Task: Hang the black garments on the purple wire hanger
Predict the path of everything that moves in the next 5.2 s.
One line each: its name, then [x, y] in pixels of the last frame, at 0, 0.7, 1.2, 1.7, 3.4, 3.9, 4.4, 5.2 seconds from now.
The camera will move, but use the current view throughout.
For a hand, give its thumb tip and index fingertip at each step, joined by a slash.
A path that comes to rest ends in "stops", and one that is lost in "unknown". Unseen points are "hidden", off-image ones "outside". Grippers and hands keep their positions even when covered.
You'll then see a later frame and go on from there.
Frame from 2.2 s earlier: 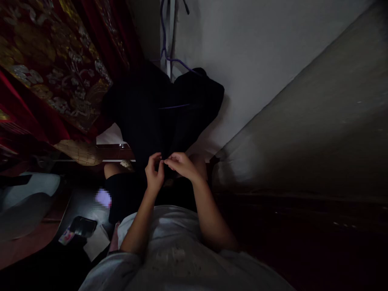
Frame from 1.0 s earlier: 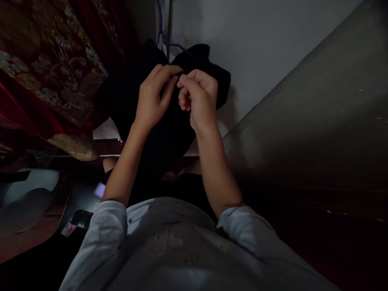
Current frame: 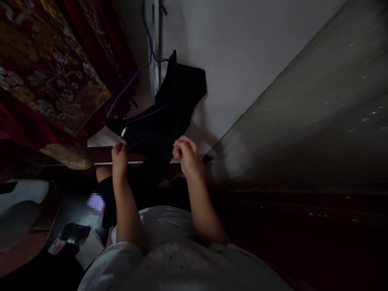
black garment: [165, 121] [153, 165] [160, 150] [160, 140] [178, 131] [185, 125] [165, 124] [139, 170]
purple wire hanger: [152, 73] [152, 73] [152, 73] [152, 73] [159, 62] [155, 62] [150, 62] [114, 108]
left hand: [128, 144]/[129, 146] [150, 142]/[152, 142] [148, 158]/[150, 155] unknown
right hand: [175, 141]/[177, 148] [156, 155]/[157, 147] [165, 111]/[165, 113] [180, 102]/[182, 108] unknown

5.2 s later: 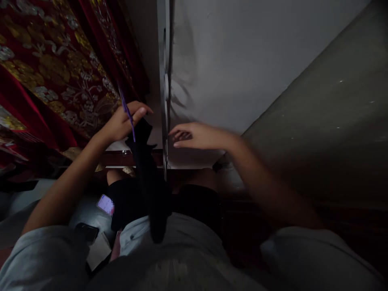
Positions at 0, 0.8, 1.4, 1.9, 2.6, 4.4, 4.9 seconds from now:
black garment: [149, 174] [164, 122] [159, 129] [155, 128] [163, 125] [167, 135] [170, 130]
purple wire hanger: [129, 117] [192, 62] [172, 79] stops
right hand: [175, 148]/[167, 137] [200, 111]/[220, 72] [181, 139]/[183, 125] [167, 163]/[165, 162] [172, 162]/[174, 165] [174, 109]/[175, 121] [170, 153]/[171, 159]

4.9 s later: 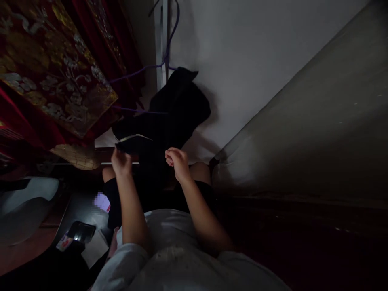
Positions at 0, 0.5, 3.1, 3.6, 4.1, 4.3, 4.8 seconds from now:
black garment: [167, 125] [157, 164] [197, 132] [182, 124] [178, 136] [139, 155] [157, 145]
purple wire hanger: [161, 77] [161, 77] [166, 62] [167, 63] [135, 53] [123, 100] [127, 97]
right hand: [167, 151]/[168, 157] [155, 168]/[152, 153] unknown

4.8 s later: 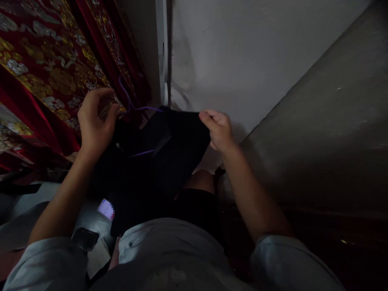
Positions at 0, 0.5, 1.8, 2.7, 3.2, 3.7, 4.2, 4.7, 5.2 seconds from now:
black garment: [161, 154] [170, 136] [166, 129] [170, 135] [158, 127] [177, 131] [169, 167] [176, 153] [172, 150]
purple wire hanger: [136, 113] [164, 85] [166, 89] stops
left hand: [120, 108]/[115, 97] [153, 148]/[155, 142] [162, 170]/[163, 166] [163, 133]/[163, 122] [120, 97]/[123, 96] [139, 151]/[140, 153] [167, 143]/[169, 142] [162, 170]/[159, 172] [124, 136]/[123, 134]
right hand: [198, 112]/[196, 123] [234, 95]/[226, 106] [165, 170]/[165, 174] [175, 97]/[172, 110] [167, 130]/[169, 137] [176, 153]/[176, 157] [176, 162]/[179, 150] [176, 118]/[179, 118] [193, 112]/[202, 116]

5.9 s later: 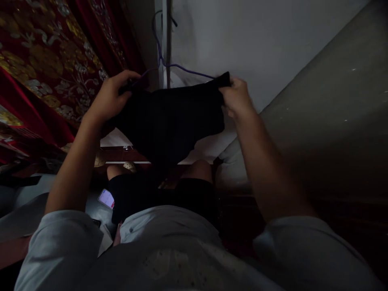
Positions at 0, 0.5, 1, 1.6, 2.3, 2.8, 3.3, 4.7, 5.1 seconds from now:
black garment: [170, 123] [190, 117] [177, 118] [156, 161] [165, 123] [156, 124] [150, 125] [161, 115] [158, 117]
purple wire hanger: [162, 70] [165, 65] [156, 66] [140, 96] [189, 60] [169, 69] stops
left hand: [109, 73]/[105, 63] [123, 66]/[122, 71] [119, 67]/[120, 73] [150, 93]/[147, 92] [112, 86]/[133, 93] [137, 131]/[134, 128] [135, 138]/[131, 134] [169, 158]/[168, 156] [171, 162]/[173, 158]

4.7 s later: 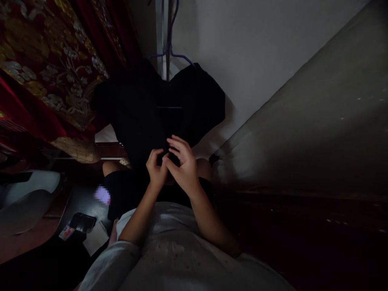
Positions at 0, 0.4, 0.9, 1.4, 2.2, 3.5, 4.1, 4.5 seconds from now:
black garment: [159, 109] [156, 111] [156, 111] [159, 110] [172, 113] [159, 142] [172, 135] [165, 136]
purple wire hanger: [169, 59] [169, 59] [169, 59] [169, 59] [169, 59] [169, 59] [169, 59] [190, 69]
left hand: [167, 155]/[165, 153] [169, 159]/[171, 155] [164, 155]/[164, 155] [170, 108]/[169, 97] unknown
right hand: [166, 158]/[167, 142] [168, 153]/[171, 157] [171, 108]/[175, 117] [181, 79]/[181, 92] [169, 137]/[174, 145] [175, 103]/[176, 105] [209, 97]/[219, 104] [209, 102]/[218, 108]

